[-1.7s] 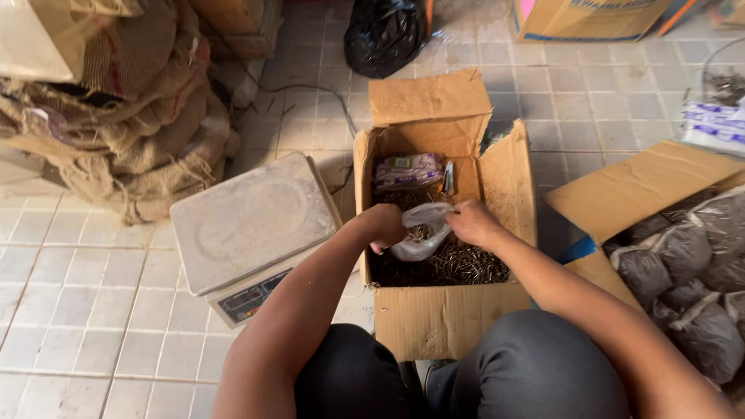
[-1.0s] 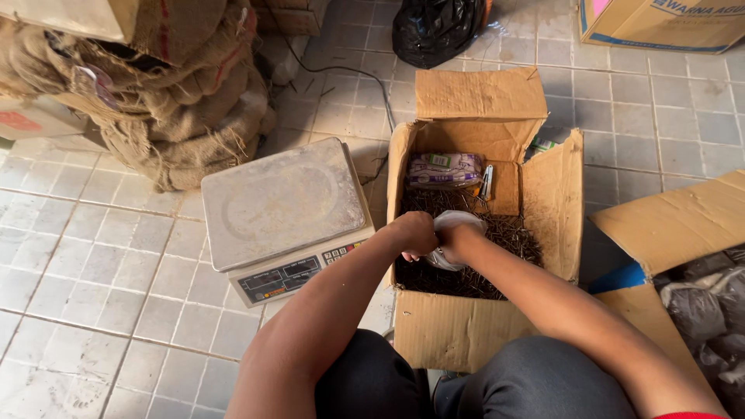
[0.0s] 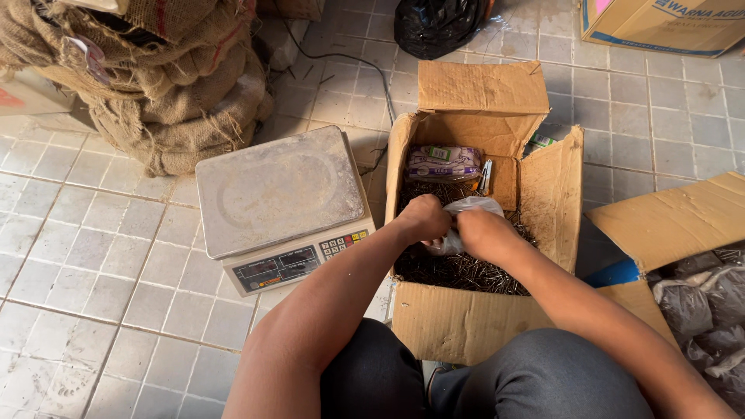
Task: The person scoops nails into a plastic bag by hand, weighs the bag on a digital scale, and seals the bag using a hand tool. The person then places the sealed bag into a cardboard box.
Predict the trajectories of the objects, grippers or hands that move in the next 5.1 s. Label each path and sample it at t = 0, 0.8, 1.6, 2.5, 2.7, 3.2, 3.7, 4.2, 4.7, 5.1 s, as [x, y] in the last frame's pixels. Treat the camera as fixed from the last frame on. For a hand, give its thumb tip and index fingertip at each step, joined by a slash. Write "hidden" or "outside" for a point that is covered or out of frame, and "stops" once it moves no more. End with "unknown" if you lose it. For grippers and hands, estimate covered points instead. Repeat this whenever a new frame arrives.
clear plastic bag of nails: [463, 223] [462, 217] [463, 217] [467, 135] [414, 82] [285, 155] [289, 204] [293, 218] stops
left hand: [443, 220]/[441, 233] [436, 207]/[439, 213] [455, 200]/[425, 202] [431, 110]/[438, 121] [359, 44]/[373, 62] [237, 144]/[240, 145] [256, 195]/[253, 193] [285, 260]/[257, 220] [273, 279]/[255, 228] [274, 271]/[254, 224]
right hand: [465, 236]/[465, 238] [538, 216]/[543, 199] [476, 203]/[479, 198] [502, 98]/[509, 97] [452, 29]/[458, 29] [297, 126]/[310, 128] [289, 237]/[288, 195] [333, 238]/[320, 178] [340, 234]/[318, 187] [339, 236]/[316, 187]

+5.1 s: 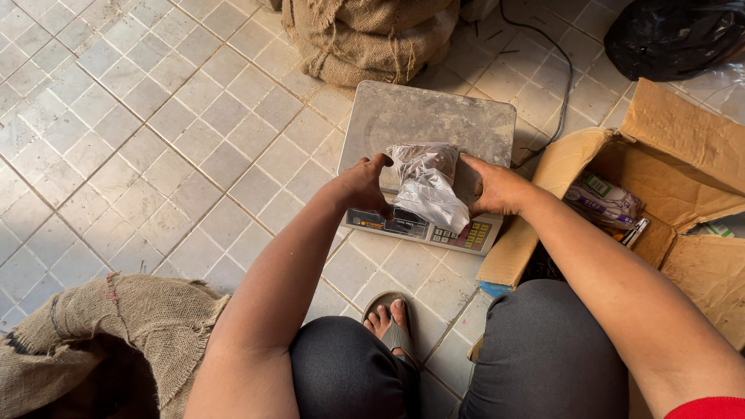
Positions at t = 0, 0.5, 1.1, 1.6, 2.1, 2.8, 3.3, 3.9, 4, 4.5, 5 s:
clear plastic bag of nails: [427, 182] [427, 182] [427, 182] [427, 182] [429, 180] [468, 118] [644, 197] [632, 275] [607, 272] [583, 274] [589, 273]
left hand: [393, 220]/[390, 165] [392, 223]/[390, 170] [389, 223]/[388, 170] [390, 222]/[388, 171] [427, 200]/[417, 180] [475, 65]/[468, 77] [708, 139]/[691, 141] [642, 231]/[639, 242] [644, 234]/[643, 246] [602, 245]/[588, 242] [600, 250]/[594, 249]
right hand: [463, 217]/[460, 158] [467, 215]/[461, 158] [464, 217]/[460, 160] [464, 216]/[461, 159] [446, 240]/[446, 191] [507, 89]/[503, 91] [716, 170]/[708, 183] [722, 273]/[716, 274] [688, 271]/[669, 267] [583, 275]/[583, 267] [594, 277]/[591, 273]

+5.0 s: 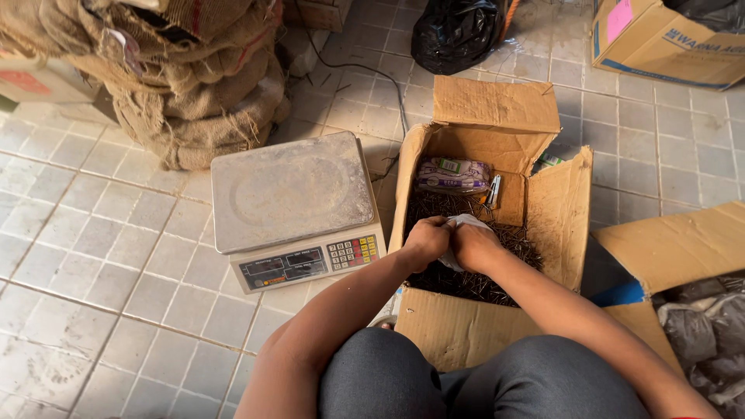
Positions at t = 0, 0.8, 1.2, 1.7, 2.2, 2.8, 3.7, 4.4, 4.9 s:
left hand: [454, 220]/[454, 220] [460, 226]/[456, 222] [462, 235]/[446, 223] [458, 210]/[461, 216] [458, 207]/[463, 215] [459, 211]/[460, 214] [460, 220]/[458, 224] [458, 203]/[455, 209] [451, 199]/[453, 207]
right hand: [454, 244]/[457, 241] [454, 256]/[460, 247] [458, 252]/[458, 252] [481, 235]/[470, 229] [534, 243]/[540, 225] [465, 246]/[458, 235] [460, 250]/[462, 251] [504, 227]/[498, 220] [499, 260]/[510, 226]

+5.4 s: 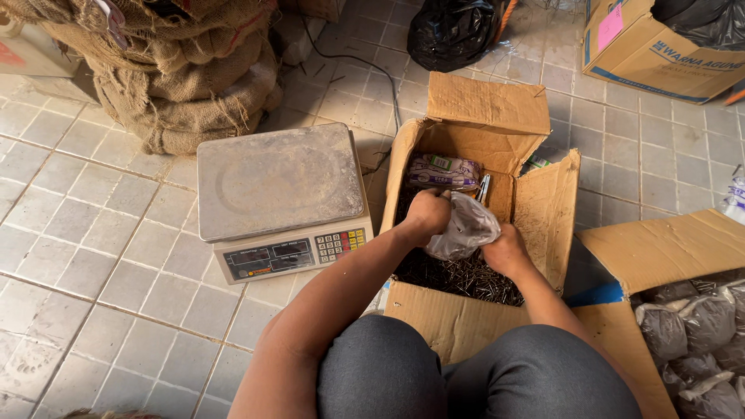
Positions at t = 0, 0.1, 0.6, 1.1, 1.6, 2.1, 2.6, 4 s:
clear plastic bag of nails: [461, 227] [465, 221] [489, 133] [350, 115] [286, 161] [291, 189] [289, 200] [289, 200]
left hand: [444, 190]/[447, 197] [454, 182]/[452, 191] [482, 60]/[479, 76] [320, 53]/[326, 70] [251, 123]/[263, 134] [265, 164]/[271, 174] [225, 185]/[239, 187] [252, 190]/[254, 191]
right hand: [476, 240]/[476, 237] [484, 232]/[482, 231] [525, 128]/[513, 130] [370, 100]/[369, 108] [301, 163]/[300, 168] [302, 202]/[300, 195] [325, 222]/[316, 183] [325, 226]/[314, 187]

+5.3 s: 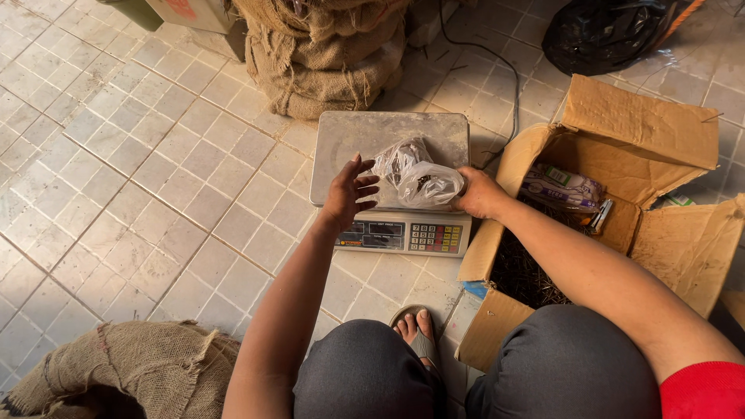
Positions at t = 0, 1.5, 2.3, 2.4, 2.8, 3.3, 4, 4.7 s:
clear plastic bag of nails: [417, 175] [562, 143] [581, 268] [563, 270] [565, 271] [570, 272] [593, 260] [584, 264]
left hand: [355, 155]/[372, 161] [566, 95]/[553, 104] [600, 235]/[585, 236] [578, 236]/[573, 236] [578, 243]/[572, 240] [587, 231]/[579, 230] [594, 217]/[580, 219] [599, 221]/[583, 223]
right hand: [442, 208]/[448, 177] [617, 140]/[609, 144] [640, 278]/[610, 264] [588, 266]/[580, 258] [565, 266]/[561, 262] [585, 259]/[577, 260] [703, 264]/[700, 249] [597, 270]/[585, 268]

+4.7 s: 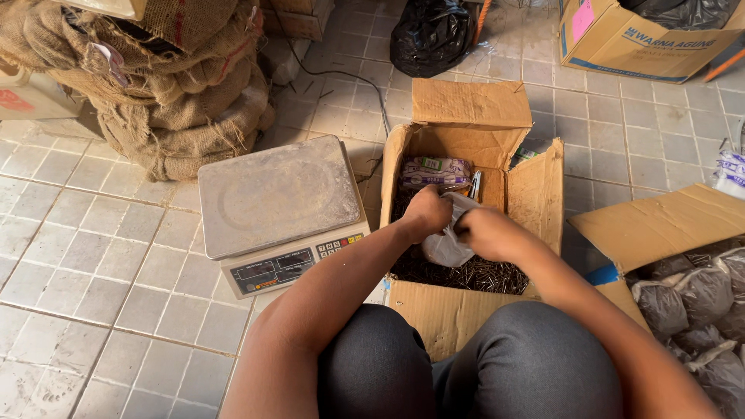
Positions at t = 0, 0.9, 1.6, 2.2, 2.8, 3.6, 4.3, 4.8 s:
clear plastic bag of nails: [451, 233] [458, 229] [457, 226] [461, 162] [295, 123] [285, 194] [296, 217] [297, 214]
left hand: [448, 194]/[442, 200] [444, 198]/[442, 199] [444, 197]/[440, 197] [477, 112]/[457, 114] [312, 181]/[275, 151] [282, 220]/[263, 203] [264, 217]/[268, 190] [276, 240]/[257, 196]
right hand: [463, 235]/[456, 236] [494, 202]/[487, 200] [438, 245]/[453, 213] [470, 158]/[467, 159] [300, 124]/[302, 122] [298, 232]/[299, 199] [312, 210]/[298, 175] [337, 218]/[327, 169]

